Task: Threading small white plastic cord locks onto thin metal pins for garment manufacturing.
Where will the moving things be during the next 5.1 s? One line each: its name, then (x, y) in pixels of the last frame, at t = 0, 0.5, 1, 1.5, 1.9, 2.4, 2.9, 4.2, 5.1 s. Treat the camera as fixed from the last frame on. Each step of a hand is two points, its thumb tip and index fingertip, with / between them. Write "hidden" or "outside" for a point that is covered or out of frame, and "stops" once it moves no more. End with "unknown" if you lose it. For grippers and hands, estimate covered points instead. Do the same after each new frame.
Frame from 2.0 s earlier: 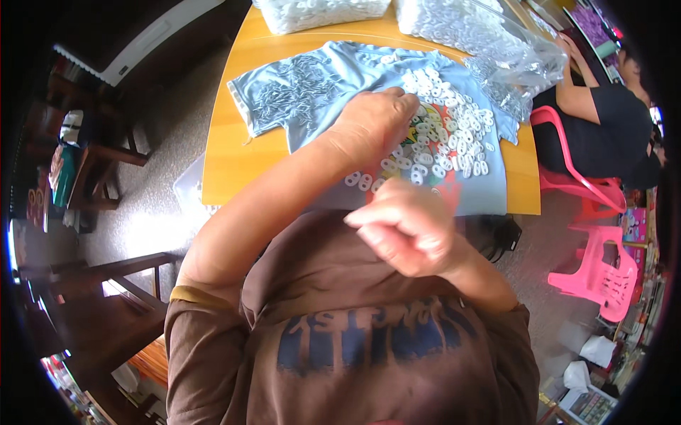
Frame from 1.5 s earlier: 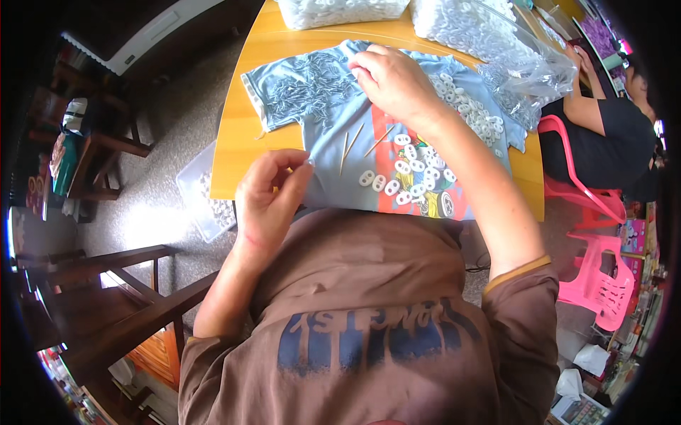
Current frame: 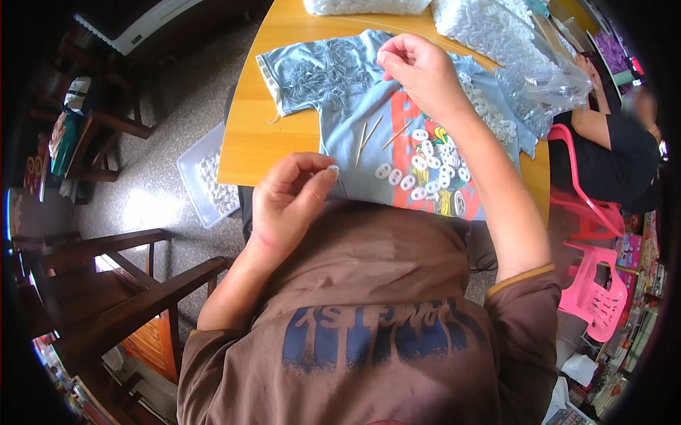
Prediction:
small white plastic cord lock insert: (334, 169) (349, 179) (349, 169) (335, 151) (363, 150) (363, 147) (348, 136) (328, 119) (319, 113)
small metal spring: hidden hidden hidden hidden hidden hidden (350, 86) (333, 112) (329, 116)
left hand: (330, 176)/(328, 166) (346, 183)/(346, 171) (345, 174)/(345, 165) (327, 159)/(328, 143) (352, 161)/(357, 137) (354, 159)/(356, 134) (344, 144)/(343, 126) (323, 129)/(321, 115) (314, 114)/(313, 108)
right hand: (380, 58)/(381, 59) (382, 91)/(386, 89) (351, 88)/(355, 87) (370, 81)/(372, 79) (365, 85)/(369, 78) (358, 92)/(364, 84) (361, 86)/(365, 81) (346, 114)/(341, 100) (356, 108)/(358, 89)

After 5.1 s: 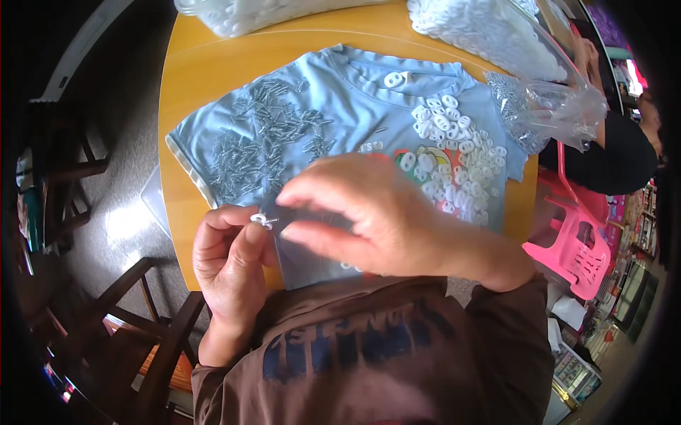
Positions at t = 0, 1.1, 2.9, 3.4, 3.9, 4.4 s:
small white plastic cord lock insert: (260, 220) (407, 166) (390, 158) (387, 158) (409, 168) (424, 195)
small metal spring: (272, 221) (417, 172) hidden hidden hidden hidden
white oval two-hole cord lock shell: hidden (447, 150) (395, 142) (394, 148) (411, 158) (426, 186)
left hand: (254, 227)/(251, 213) (397, 174)/(405, 149) (381, 166)/(377, 152) (389, 175)/(382, 136) (381, 184)/(384, 133) (412, 220)/(402, 170)
right hand: (301, 225)/(298, 200) (462, 147)/(438, 130) (414, 139)/(411, 132) (410, 153)/(412, 144) (405, 182)/(407, 132) (417, 216)/(413, 162)

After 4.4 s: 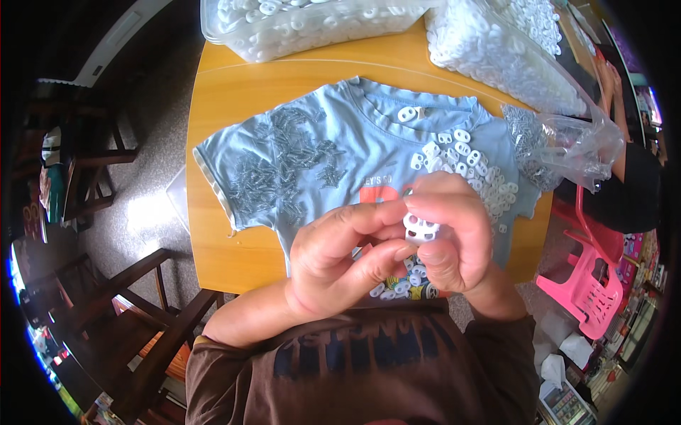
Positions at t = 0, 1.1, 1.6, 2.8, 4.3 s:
small white plastic cord lock insert: (418, 233) (357, 236) (169, 238) hidden hidden
white oval two-hole cord lock shell: (421, 224) (360, 231) (169, 236) hidden hidden
left hand: (406, 254)/(403, 206) (339, 249)/(340, 218) (169, 241)/(162, 234) (319, 203)/(326, 189) (330, 212)/(332, 205)
right hand: (407, 252)/(408, 202) (389, 253)/(400, 186) (389, 215)/(379, 189) (441, 186)/(440, 175) (353, 203)/(347, 189)

